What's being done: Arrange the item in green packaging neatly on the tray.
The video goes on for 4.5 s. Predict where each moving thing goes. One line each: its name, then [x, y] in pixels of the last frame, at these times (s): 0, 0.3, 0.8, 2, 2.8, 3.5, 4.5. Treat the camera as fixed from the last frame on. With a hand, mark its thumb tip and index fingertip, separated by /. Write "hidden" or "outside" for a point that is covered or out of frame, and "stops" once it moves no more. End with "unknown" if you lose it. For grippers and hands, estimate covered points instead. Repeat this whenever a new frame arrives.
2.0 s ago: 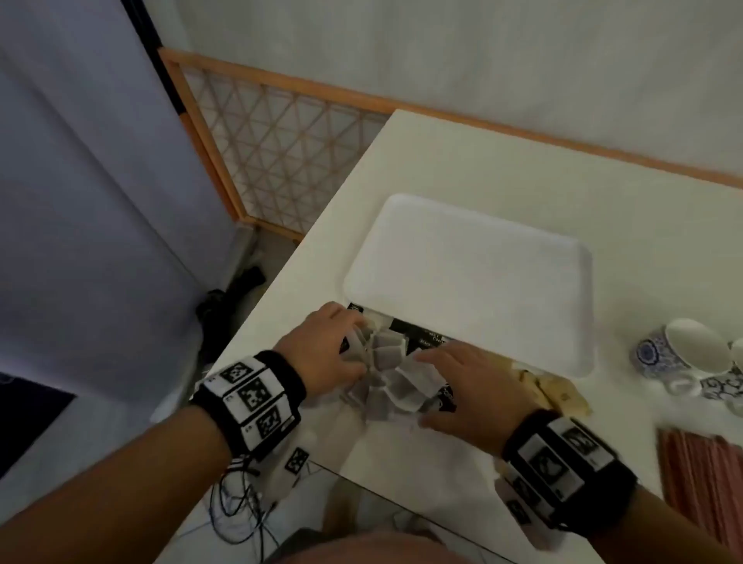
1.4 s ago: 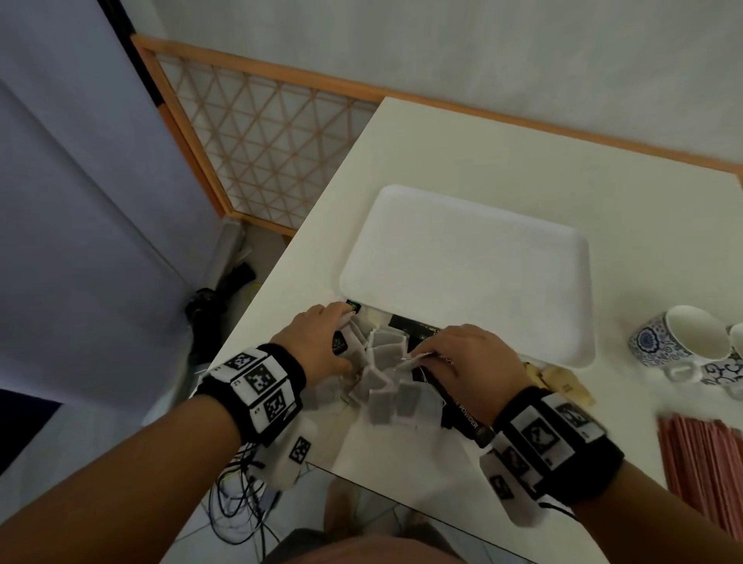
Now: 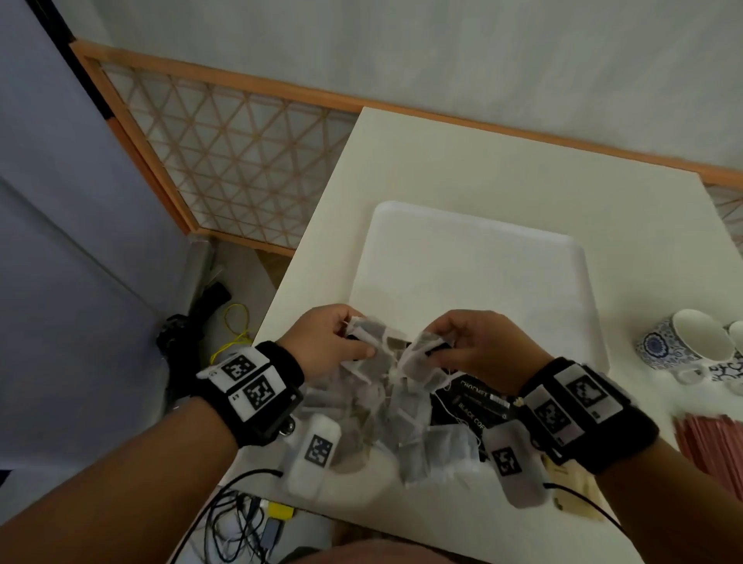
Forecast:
bunch of green-tagged tea bags: [389, 358] [395, 346] [395, 334] [374, 278] [373, 236] [381, 233] [366, 234]
green-tagged tea bag: hidden hidden hidden [399, 303] [405, 196] [396, 192] [399, 170]
left hand: [372, 353]/[369, 334] [392, 338]/[394, 318] [393, 291]/[408, 299] [381, 262]/[395, 255] [379, 224]/[382, 223] [381, 226]/[385, 223] [365, 224]/[366, 218]
right hand: [424, 359]/[423, 342] [424, 357]/[416, 336] [400, 322]/[396, 290] [407, 322]/[409, 322] [412, 211]/[409, 214] [399, 210]/[407, 202] [423, 207]/[417, 206]

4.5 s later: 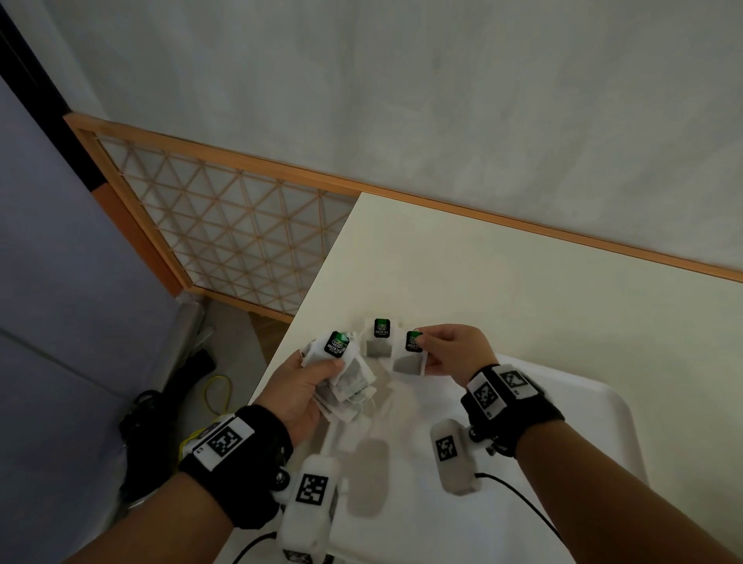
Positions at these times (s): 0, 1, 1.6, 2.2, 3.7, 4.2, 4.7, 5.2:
bunch of green-tagged tea bags: [342, 376] [347, 373] [352, 368] [367, 387] [320, 364] [343, 365] [356, 369] [357, 372]
green-tagged tea bag: [410, 350] hidden [416, 343] hidden hidden hidden hidden [420, 331]
green-tagged tea bag: hidden hidden hidden [363, 349] [370, 367] [377, 340] hidden hidden
left hand: [341, 365]/[345, 350] [346, 361]/[353, 350] [350, 357]/[358, 345] [370, 359]/[374, 351] [331, 365]/[330, 335] [348, 348]/[353, 337] [341, 332]/[365, 339] [343, 337]/[368, 342]
right hand: [418, 339]/[411, 337] [380, 315]/[377, 310] [420, 363]/[429, 355] [374, 335]/[381, 327] [376, 355]/[375, 358] [386, 320]/[384, 309] [383, 360]/[373, 358] [373, 388]/[361, 374]

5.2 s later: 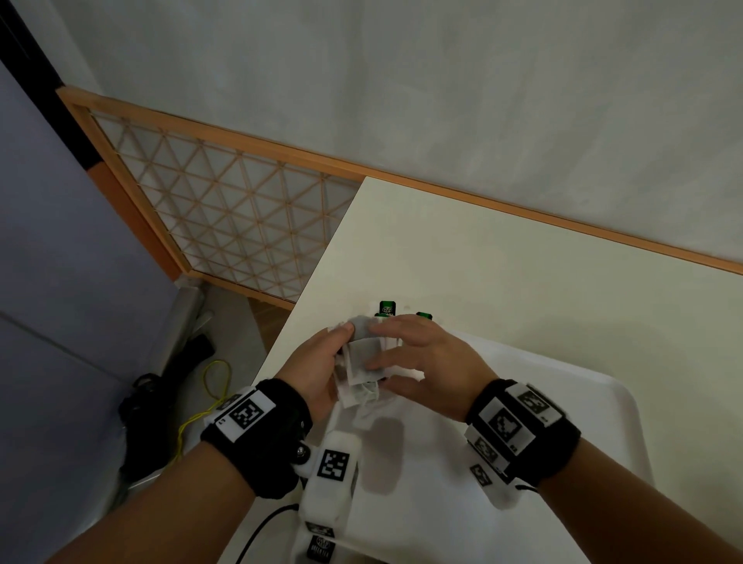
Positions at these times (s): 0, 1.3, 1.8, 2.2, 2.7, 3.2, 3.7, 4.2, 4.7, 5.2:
bunch of green-tagged tea bags: [361, 361] [358, 350] [359, 373] [349, 363] [351, 370] [304, 349] [328, 356] [341, 358] [352, 365] [359, 375]
green-tagged tea bag: [389, 363] [417, 345] hidden hidden hidden hidden hidden hidden [422, 333] [422, 333]
green-tagged tea bag: hidden hidden hidden hidden hidden [326, 329] [354, 340] [403, 355] [416, 350] hidden
green-tagged tea bag: hidden hidden hidden hidden hidden hidden hidden hidden [356, 342] [384, 339]
left hand: [347, 324]/[373, 330] [343, 322]/[362, 328] [372, 350]/[378, 331] [355, 344]/[356, 327] [363, 335]/[372, 330] [312, 332]/[308, 309] [339, 341]/[333, 319] [343, 337]/[344, 322] [344, 340]/[357, 330] [379, 347]/[378, 334]
right hand: [378, 376]/[365, 362] [428, 335]/[444, 318] [399, 362]/[380, 336] [398, 343]/[386, 336] [385, 339]/[373, 323] [382, 335]/[377, 316] [384, 308]/[385, 307] [410, 350]/[410, 349] [424, 336]/[434, 335] [376, 349]/[382, 341]

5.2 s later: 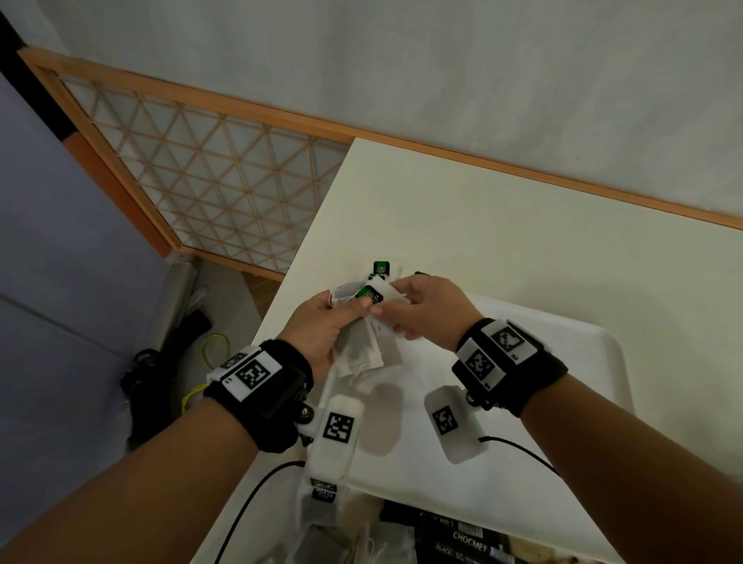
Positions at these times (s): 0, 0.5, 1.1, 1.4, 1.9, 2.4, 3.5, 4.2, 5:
bunch of green-tagged tea bags: [355, 331] [308, 312] [307, 308] [320, 311] [347, 322] [339, 320] [344, 306] [336, 308] [310, 301]
green-tagged tea bag: [378, 295] [380, 300] [365, 315] [366, 315] [367, 312] stops
green-tagged tea bag: hidden hidden hidden hidden hidden hidden [369, 335] [362, 329] [353, 342]
left hand: [374, 302]/[373, 293] [309, 288]/[316, 280] [306, 284]/[316, 275] [322, 295]/[329, 282] [354, 308]/[360, 297] [342, 304]/[351, 298] [349, 316]/[354, 293] [366, 322]/[362, 299] [341, 306]/[341, 292]
right hand: [370, 305]/[377, 297] [389, 293]/[386, 295] [377, 317]/[389, 305] [373, 314]/[391, 307] [386, 312]/[380, 310] [418, 310]/[423, 295] [367, 331]/[361, 326] [369, 317]/[374, 294] [368, 334]/[368, 302]

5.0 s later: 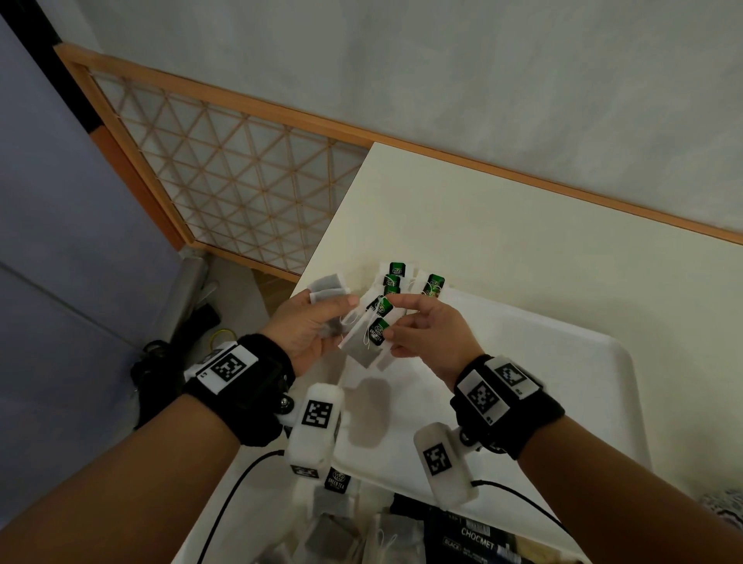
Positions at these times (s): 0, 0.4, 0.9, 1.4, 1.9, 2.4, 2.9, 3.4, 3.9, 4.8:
bunch of green-tagged tea bags: [330, 298] [300, 281] [308, 284] [363, 314] [357, 305] [363, 305] [366, 306] hidden hidden hidden
green-tagged tea bag: [369, 340] [376, 355] [377, 329] [378, 332] stops
green-tagged tea bag: hidden [334, 292] [343, 296] [404, 336] [419, 336] [420, 330] [420, 339] stops
green-tagged tea bag: hidden hidden hidden hidden [364, 317] [381, 321] [401, 306] [392, 328] [406, 330] [417, 346]
left hand: [359, 303]/[359, 290] [324, 286]/[316, 274] [335, 291]/[326, 276] [382, 314]/[387, 306] [360, 301]/[370, 296] [378, 306]/[380, 300] [376, 311]/[389, 304] [389, 325]/[394, 307] [390, 324]/[391, 306] [365, 293]/[373, 290]
right hand: [385, 332]/[386, 301] [387, 347]/[382, 321] [388, 315]/[388, 293] [412, 329]/[411, 323] [425, 322]/[427, 324] [425, 306]/[433, 301] [416, 301]/[420, 301] [406, 321]/[412, 309] [422, 322]/[423, 304] [417, 332]/[418, 314]

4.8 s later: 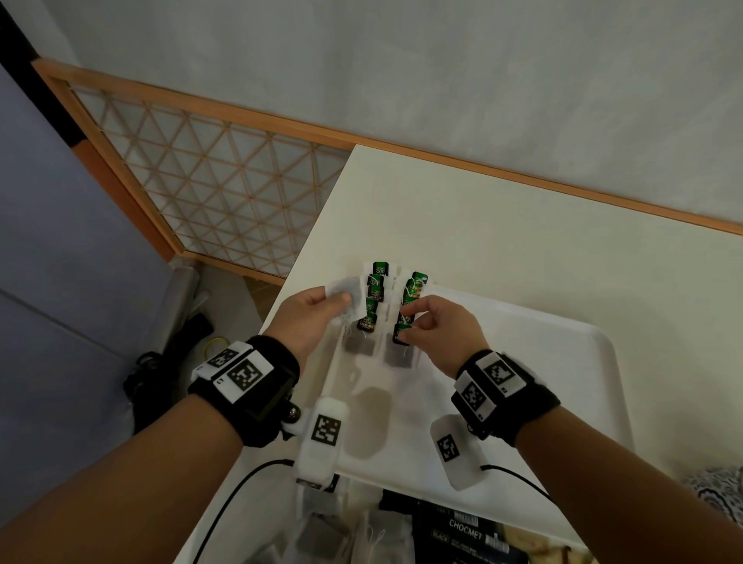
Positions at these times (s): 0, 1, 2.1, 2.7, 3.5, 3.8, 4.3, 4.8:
pile of white tea bags: [345, 535] [345, 535] [345, 535] outside [343, 563] [350, 557] [356, 558] outside
green-tagged tea bag: [342, 295] [367, 335] [366, 333] [358, 344] stops
left hand: [347, 293]/[354, 289] [353, 330]/[349, 302] [360, 351]/[371, 329] outside/[336, 505] outside/[337, 504] outside/[337, 491] outside/[349, 504] outside/[349, 514]
right hand: [401, 329]/[401, 311] [377, 331]/[382, 307] [402, 347]/[400, 336] outside/[366, 506] outside/[350, 531] outside/[352, 533] [365, 556]/[351, 517] [357, 552]/[345, 519]

